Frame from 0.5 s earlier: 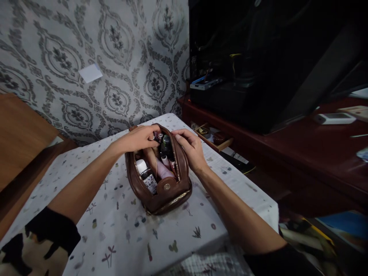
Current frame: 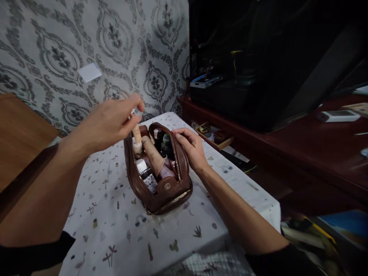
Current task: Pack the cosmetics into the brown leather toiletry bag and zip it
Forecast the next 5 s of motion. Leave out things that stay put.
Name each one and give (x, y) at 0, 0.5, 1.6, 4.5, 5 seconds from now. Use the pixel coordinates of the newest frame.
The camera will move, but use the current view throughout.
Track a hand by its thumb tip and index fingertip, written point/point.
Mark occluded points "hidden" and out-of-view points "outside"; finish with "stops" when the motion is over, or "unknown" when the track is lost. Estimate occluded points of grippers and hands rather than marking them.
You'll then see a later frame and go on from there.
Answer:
small beige bottle with pale cap: (136, 131) (150, 152) hidden hidden hidden
left hand: (139, 119)/(141, 114) (152, 156)/(148, 154) (156, 162)/(160, 145) unknown
right hand: (175, 134)/(171, 135) (175, 134)/(171, 135) (174, 135)/(169, 135) (153, 132)/(152, 125) (149, 134)/(145, 126)

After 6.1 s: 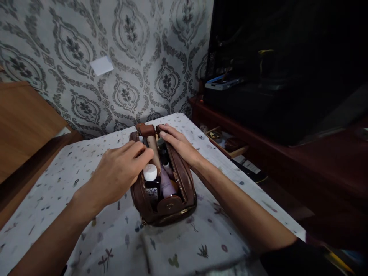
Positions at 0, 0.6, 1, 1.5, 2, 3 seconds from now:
left hand: (144, 154)/(145, 160) (152, 171)/(165, 167) (154, 170)/(155, 149) (136, 149)/(138, 136) (132, 151)/(137, 137) (145, 122)/(146, 129)
right hand: (159, 132)/(155, 125) (158, 133)/(155, 125) (159, 134)/(155, 125) (155, 132)/(154, 125) (145, 142)/(146, 135) (135, 176)/(140, 153)

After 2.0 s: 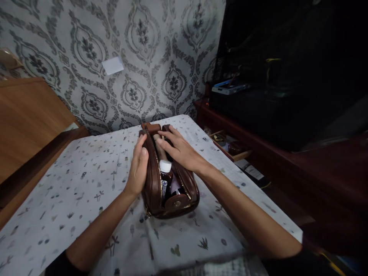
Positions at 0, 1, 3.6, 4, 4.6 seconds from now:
left hand: (144, 146)/(147, 134) (153, 121)/(153, 128) (158, 124)/(159, 117) (160, 131)/(161, 123) (155, 141)/(159, 130)
right hand: (155, 139)/(154, 133) (144, 170)/(149, 149) (159, 118)/(161, 121) (159, 129)/(159, 130) (169, 143)/(164, 134)

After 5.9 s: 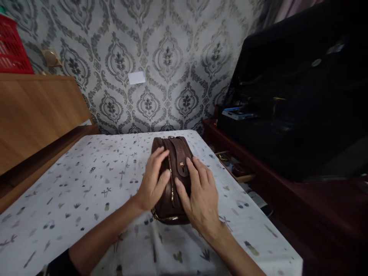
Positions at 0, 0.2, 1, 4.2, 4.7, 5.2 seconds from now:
left hand: (167, 169)/(169, 151) (159, 142)/(157, 136) (159, 134)/(159, 142) (172, 130)/(169, 131) (178, 133)/(175, 132) (178, 130)/(174, 129)
right hand: (177, 177)/(185, 159) (177, 175)/(184, 157) (181, 180)/(186, 163) (187, 187)/(186, 169) (185, 182)/(184, 168) (178, 178)/(183, 160)

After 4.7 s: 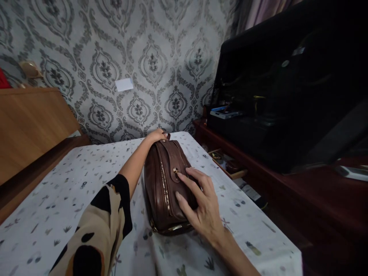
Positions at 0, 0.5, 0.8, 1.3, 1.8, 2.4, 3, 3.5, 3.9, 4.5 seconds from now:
left hand: (170, 137)/(168, 136) (169, 134)/(166, 134) (168, 135)/(165, 135) (158, 138)/(156, 138) unknown
right hand: (180, 190)/(178, 175) (173, 187)/(176, 167) (172, 185)/(174, 167) (174, 184)/(170, 164) (168, 186)/(164, 169) (164, 185)/(162, 167) (167, 186)/(166, 168) (164, 187)/(166, 167) (165, 186)/(166, 167) (167, 188)/(161, 170)

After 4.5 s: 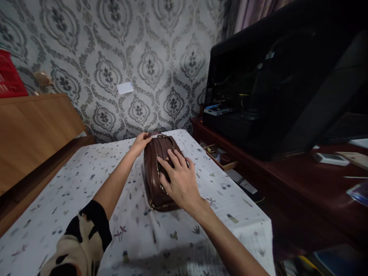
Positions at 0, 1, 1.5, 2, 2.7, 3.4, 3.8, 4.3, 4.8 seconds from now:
right hand: (162, 172)/(157, 158) (162, 172)/(158, 164) (161, 172)/(158, 160) (161, 172)/(168, 154) (161, 172)/(166, 154) (161, 174)/(160, 161) (159, 173)/(156, 158) (155, 155)/(154, 145) (152, 155)/(154, 150)

